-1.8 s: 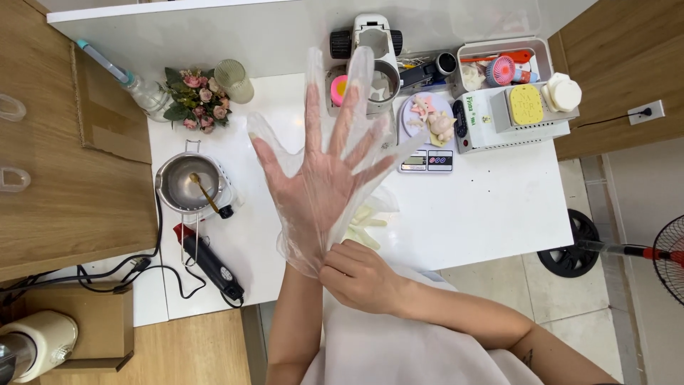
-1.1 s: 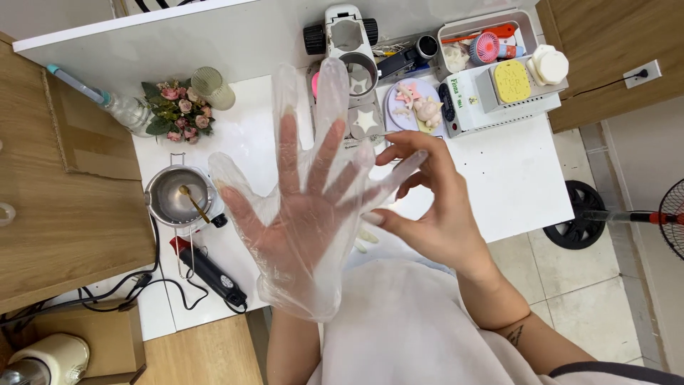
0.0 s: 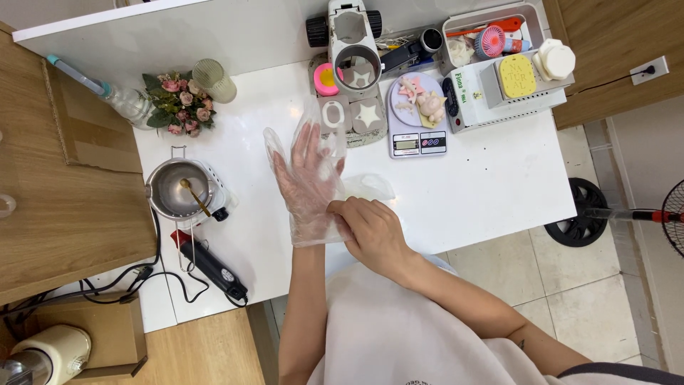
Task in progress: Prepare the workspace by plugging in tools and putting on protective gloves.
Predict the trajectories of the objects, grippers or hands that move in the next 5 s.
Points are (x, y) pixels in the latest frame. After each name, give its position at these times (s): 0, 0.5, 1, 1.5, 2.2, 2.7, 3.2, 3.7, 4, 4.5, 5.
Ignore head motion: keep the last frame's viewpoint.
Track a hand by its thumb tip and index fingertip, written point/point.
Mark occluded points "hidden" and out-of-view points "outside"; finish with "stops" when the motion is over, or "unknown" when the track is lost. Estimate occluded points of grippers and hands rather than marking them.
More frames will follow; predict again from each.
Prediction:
cream latex glove: (360, 232) (360, 232) (360, 232) (360, 232) (360, 232) (360, 232) (360, 232) (360, 232) (360, 232) (335, 223) (337, 222)
left hand: (275, 152)/(307, 126) (257, 151)/(290, 105) (229, 147)/(283, 84) (216, 192)/(300, 116) (188, 141)/(190, 94) (262, 76)/(181, 64) (288, 55)/(235, 23) (225, 114)/(251, 37) (127, 153)/(167, 48) (301, 226)/(293, 229) (309, 233)/(305, 236)
right hand: (339, 219)/(332, 212) (334, 240)/(327, 230) (334, 288)/(325, 271) (426, 107)/(429, 118) (308, 233)/(314, 233) (296, 191)/(276, 187) (279, 208)/(245, 177) (301, 196)/(308, 133) (300, 288)/(286, 252) (393, 203)/(395, 202) (378, 221)/(379, 220)

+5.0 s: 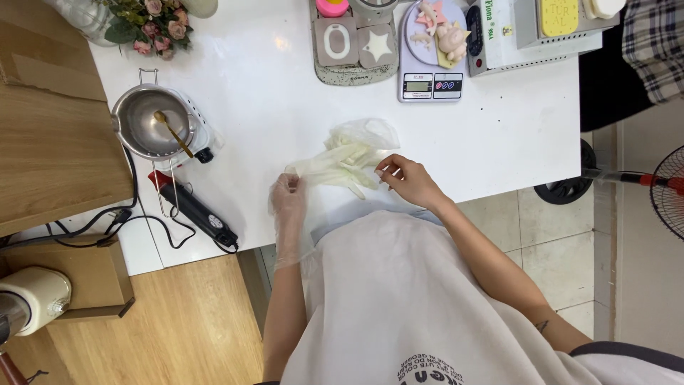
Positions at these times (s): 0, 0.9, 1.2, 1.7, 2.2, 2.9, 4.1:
cream latex glove: (333, 169) (343, 160) (348, 163) (352, 153) (350, 141) (347, 128) (343, 127)
left hand: (303, 179)/(298, 182) (325, 180)/(325, 180) (341, 187)/(335, 170) (345, 192)/(341, 169) (349, 196)/(359, 181) (361, 146)/(366, 137) (353, 147)/(360, 137)
right hand: (380, 172)/(381, 170) (340, 185)/(337, 173) (345, 166)/(340, 159) (358, 159)/(355, 157) (367, 162)/(344, 151) (368, 154)/(356, 133) (359, 151)/(349, 131)

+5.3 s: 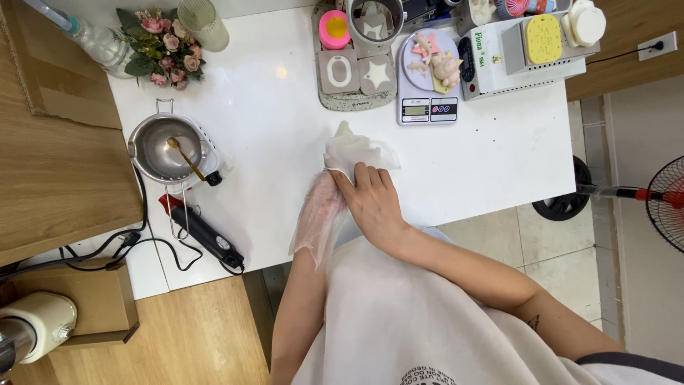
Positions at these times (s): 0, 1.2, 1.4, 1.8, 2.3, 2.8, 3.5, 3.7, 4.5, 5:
cream latex glove: (353, 153) (347, 191) (381, 205) (380, 198) (382, 189) (394, 195) (357, 135) (353, 130) (375, 88) (352, 83)
left hand: (335, 154)/(350, 148) (385, 177)/(389, 159) (386, 182)/(391, 165) (368, 173)/(372, 158) (367, 211)/(368, 194) (356, 202)/(351, 178) (398, 174)/(385, 145) (386, 159)/(376, 139) (359, 101)/(383, 89) (313, 57)/(355, 19)
right hand: (358, 190)/(336, 164) (513, 215)/(496, 181) (442, 126)/(392, 146) (403, 128)/(400, 145) (430, 83)/(421, 89) (418, 95)/(417, 94) (378, 163)/(416, 145) (384, 148)/(417, 125) (377, 147)/(361, 126) (346, 153)/(332, 130)

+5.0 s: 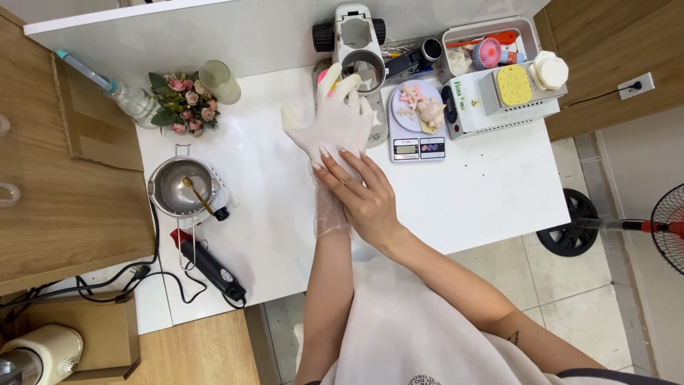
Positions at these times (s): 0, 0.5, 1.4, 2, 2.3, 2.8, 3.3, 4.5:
cream latex glove: (336, 126) (330, 107) (312, 89) (323, 98) (323, 102) (337, 128) (330, 133) (325, 86)
left hand: (303, 108)/(337, 78) (306, 77)/(330, 53) (311, 51)/(283, 41) (331, 78)/(309, 47) (334, 82)/(317, 54) (352, 123)/(336, 113) (344, 128)/(334, 118) (315, 25)/outside
right hand: (333, 185)/(318, 165) (325, 174)/(305, 154) (362, 138)/(364, 119) (363, 138)/(361, 135) (362, 140)/(359, 134) (357, 132)/(364, 123) (359, 156)/(352, 152) (354, 141)/(368, 136)

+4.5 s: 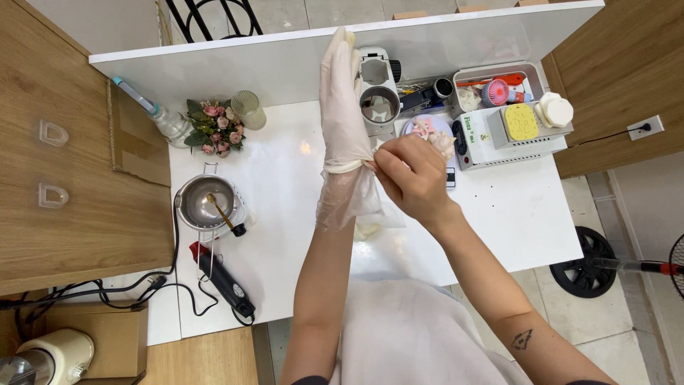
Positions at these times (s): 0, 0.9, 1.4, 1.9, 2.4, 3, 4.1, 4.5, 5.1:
cream latex glove: (342, 112) (336, 101) (387, 132) (377, 148) (315, 120) (324, 134) (333, 107) (337, 109) (341, 113)
left hand: (335, 61)/(341, 32) (332, 34)/(289, 14) (353, 60)/(378, 16) (276, 43)/outside (268, 64)/outside (290, 51)/(315, 23) (378, 19)/outside (365, 31)/(327, 6) (355, 39)/(327, 18)
right hand: (366, 161)/(379, 157) (380, 156)/(363, 138) (428, 183)/(463, 155) (406, 203)/(432, 185) (342, 225)/(354, 213) (378, 200)/(387, 191) (356, 190)/(364, 176) (385, 168)/(391, 162) (385, 163)/(393, 156)

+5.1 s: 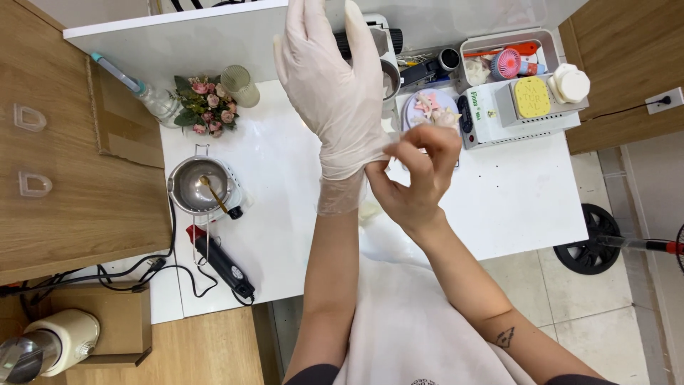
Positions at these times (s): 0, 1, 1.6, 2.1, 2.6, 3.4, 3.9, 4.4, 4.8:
cream latex glove: (338, 96) (333, 101) (303, 106) (299, 140) (253, 171) (301, 248) (319, 244) (324, 226) (303, 219)
crumpled clear and cream glove bundle: (371, 210) (371, 210) (371, 210) (371, 210) (371, 210) (371, 210) (350, 158) (336, 129) (340, 128)
left hand: (353, 9)/outside (365, 35)/outside (318, 29)/outside (267, 74)/(293, 29) (211, 127)/(218, 62) (323, 214)/(313, 208) (335, 212)/(328, 211) (346, 190)/(348, 179) (318, 178)/(325, 162)
right hand: (385, 151)/(395, 144) (367, 173)/(375, 155) (359, 192)/(363, 185) (341, 224)/(350, 222) (344, 269)/(353, 162) (394, 215)/(397, 193) (380, 196)/(386, 201) (396, 209)/(381, 190) (390, 209)/(386, 166)

